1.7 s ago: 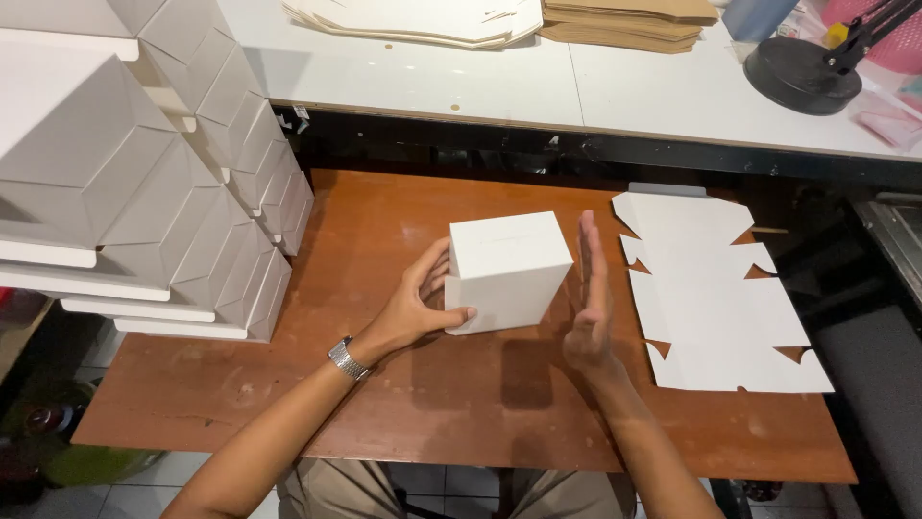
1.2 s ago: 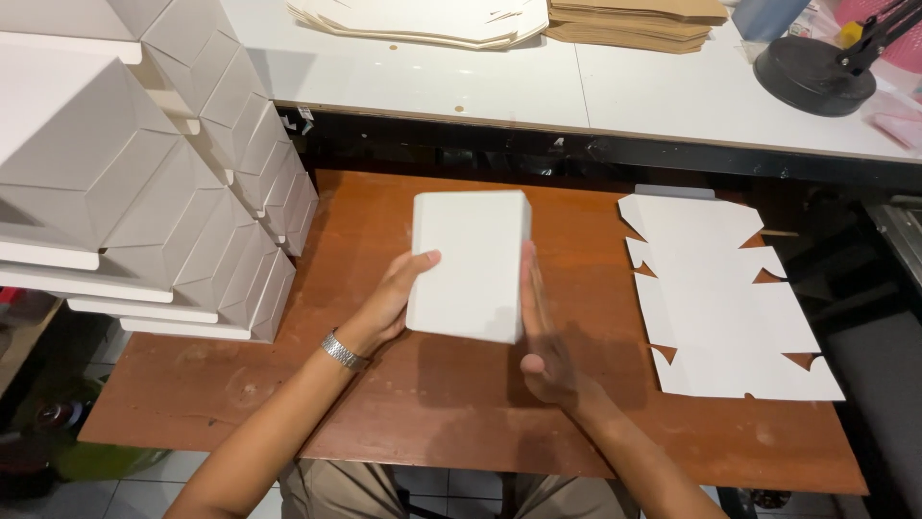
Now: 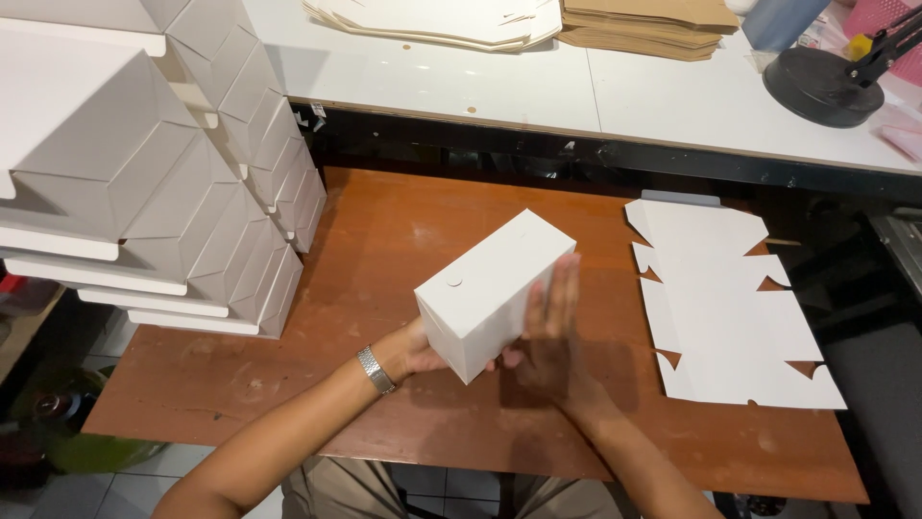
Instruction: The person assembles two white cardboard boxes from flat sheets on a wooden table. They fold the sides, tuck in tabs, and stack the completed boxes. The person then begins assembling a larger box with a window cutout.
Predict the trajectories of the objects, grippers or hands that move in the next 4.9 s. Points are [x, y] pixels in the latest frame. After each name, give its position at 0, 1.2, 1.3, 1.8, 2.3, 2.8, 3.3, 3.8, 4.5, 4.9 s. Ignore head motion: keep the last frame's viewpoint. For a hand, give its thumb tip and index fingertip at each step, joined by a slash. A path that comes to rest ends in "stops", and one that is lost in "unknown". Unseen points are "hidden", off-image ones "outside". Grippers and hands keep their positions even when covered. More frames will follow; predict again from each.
assembled white cardboard box: [493, 293] [509, 265] [511, 260] [501, 271] [514, 261] [504, 266] [524, 243] [510, 291] [514, 279] [519, 283]
left hand: [461, 253]/[496, 271] [488, 292]/[466, 242] [485, 298]/[452, 231] [485, 311]/[461, 251] [481, 303]/[433, 223] [482, 301]/[450, 233] [507, 353]/[479, 256] [484, 312]/[489, 261] [469, 290]/[459, 245] [472, 299]/[477, 250]
right hand: [492, 365]/[537, 279] [541, 305]/[562, 232] [601, 276]/[609, 231] [561, 283]/[555, 248] [540, 293]/[585, 239] [505, 322]/[541, 260] [563, 281]/[543, 253] [588, 268]/[526, 288] [607, 298]/[583, 240] [536, 320]/[589, 250]

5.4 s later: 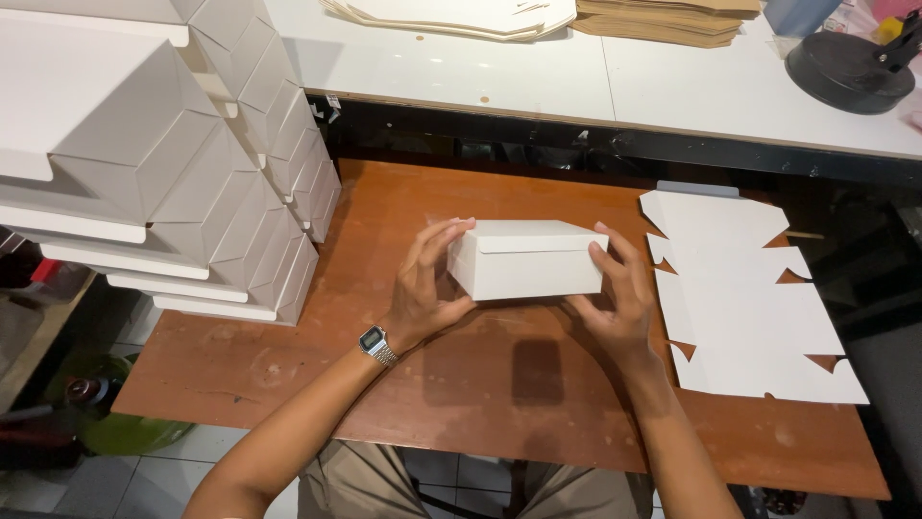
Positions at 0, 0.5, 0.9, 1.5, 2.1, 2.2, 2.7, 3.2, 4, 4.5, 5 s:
assembled white cardboard box: [527, 259] [498, 290] [499, 257] [511, 264] [539, 260] [533, 261] [509, 272] [463, 211] outside outside outside
left hand: [490, 285]/[460, 226] [505, 320]/[453, 290] [471, 252]/[449, 211] [448, 230]/[460, 240] [487, 270]/[480, 218] [487, 283]/[476, 217] [492, 291]/[506, 251] [408, 298]/[375, 264] outside outside outside
right hand: [559, 286]/[589, 247] [524, 313]/[538, 269] [579, 302]/[572, 250] [562, 286]/[571, 239] [621, 279]/[595, 226] [559, 296]/[590, 233] [520, 351]/[562, 251] [612, 292]/[618, 235] [585, 299]/[594, 231] stops

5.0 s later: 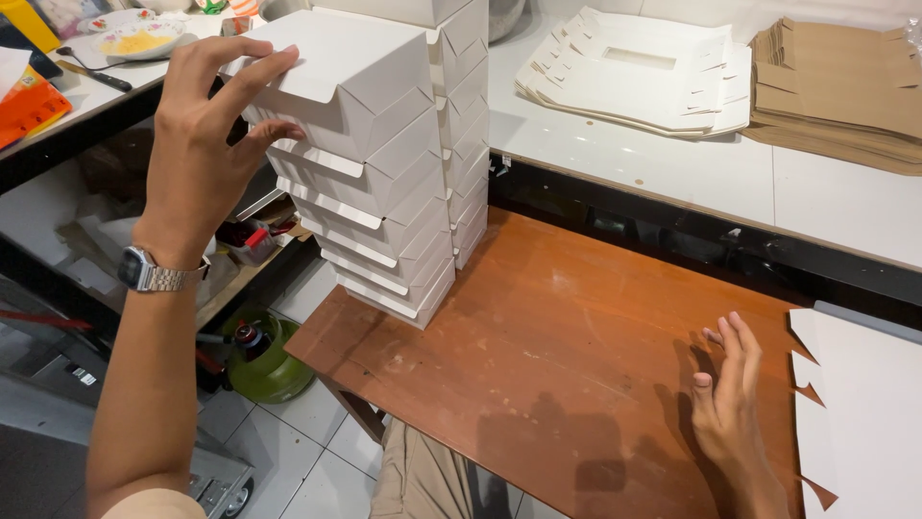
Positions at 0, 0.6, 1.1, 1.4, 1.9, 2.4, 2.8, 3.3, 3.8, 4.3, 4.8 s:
assembled white cardboard box: [337, 81] [336, 80] [336, 83] [339, 81] [340, 81] [341, 81] [436, 115] stops
white die-cut cardboard box blank: [867, 418] [867, 418] [867, 418] [867, 418] [867, 418] [867, 418] [867, 418] [867, 418] [889, 417] [873, 410] [655, 413]
left hand: [298, 108]/[291, 54] [260, 103]/[263, 48] [267, 103]/[268, 52] [272, 102]/[273, 55] [275, 98]/[274, 51] [278, 96]/[277, 50] [280, 101]/[261, 45] [597, 396]/[601, 377] [602, 340]/[608, 328] [604, 332]/[609, 330] [562, 280]/[576, 287]
right hand: [703, 376]/[723, 320] [703, 376]/[724, 320] [702, 375]/[724, 320] [704, 376]/[726, 319] [703, 375]/[724, 319] [703, 374]/[723, 318] [702, 371]/[722, 319] [665, 360]/[665, 350] [749, 365]/[788, 372] [833, 421]/[831, 418] [814, 448]/[776, 428]

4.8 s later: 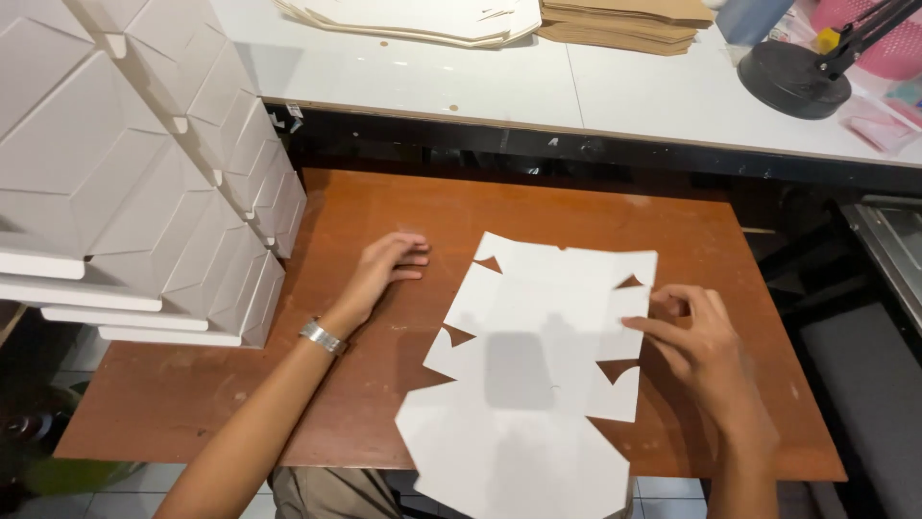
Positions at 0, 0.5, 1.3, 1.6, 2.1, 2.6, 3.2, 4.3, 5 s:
white die-cut cardboard box blank: [530, 360] [507, 339] [505, 345] [510, 348] [498, 327] [459, 297] [447, 300] stops
left hand: [407, 239]/[425, 242] [442, 266]/[439, 241] [460, 293]/[454, 274] [480, 322]/[465, 265] [442, 275]/[466, 241] [502, 266]/[504, 248] [496, 328]/[501, 324] [500, 337]/[496, 326] [499, 340]/[503, 332]
right hand: [655, 329]/[626, 324] [582, 295]/[568, 263] [544, 305]/[548, 267] [569, 269]/[586, 229] [584, 286]/[586, 236] [582, 310]/[579, 282] [585, 347]/[567, 328] [528, 320]/[529, 317] [520, 327]/[517, 329]

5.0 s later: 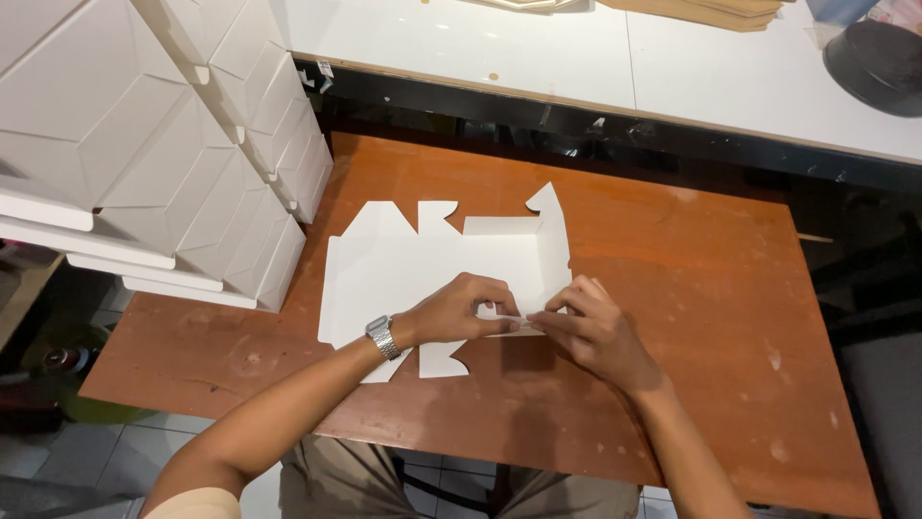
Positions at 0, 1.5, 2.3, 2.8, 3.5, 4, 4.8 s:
white die-cut cardboard box blank: [454, 283] [486, 329] [487, 330] [486, 331] stops
left hand: [513, 331]/[518, 323] [543, 284]/[544, 282] [544, 282]/[544, 282] [546, 282]/[543, 285] [554, 287]/[554, 272] [548, 279]/[552, 266] [555, 277]/[559, 272]
right hand: [537, 320]/[533, 322] [608, 277]/[595, 262] [609, 278]/[604, 252] [599, 289]/[587, 280] [594, 275]/[598, 265] [590, 278]/[584, 274] [583, 283]/[571, 278]

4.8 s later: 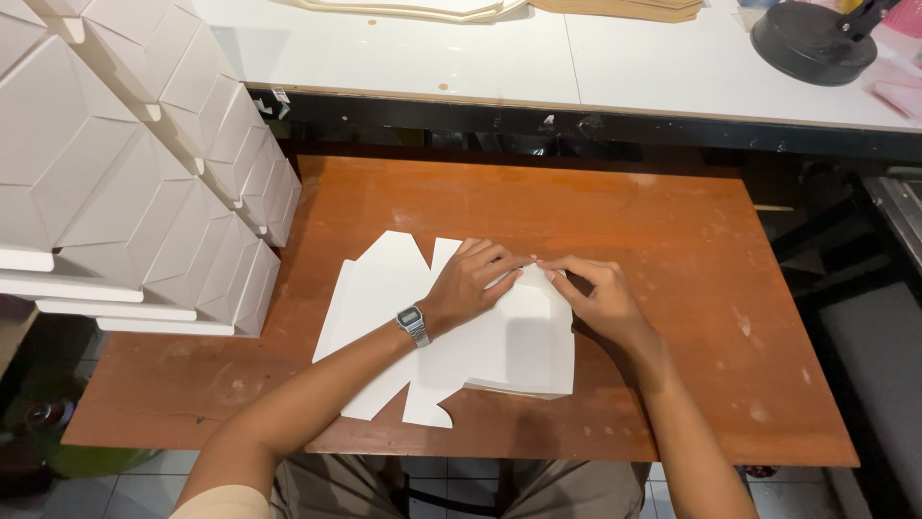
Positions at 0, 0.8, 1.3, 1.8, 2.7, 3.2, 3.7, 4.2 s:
white die-cut cardboard box blank: [454, 332] [452, 325] [545, 358] [549, 361] [540, 255] [539, 258] [544, 241] [541, 242]
left hand: [522, 271]/[525, 266] [439, 262]/[432, 245] [436, 336]/[417, 354] [470, 283]/[486, 270] [480, 301]/[477, 299] [483, 295]/[475, 295] stops
right hand: [547, 273]/[535, 270] [580, 254]/[569, 256] [608, 238]/[598, 249] [633, 233]/[620, 243] [578, 344]/[559, 315] [572, 319]/[568, 322] [541, 283]/[544, 278] [532, 283]/[536, 280]

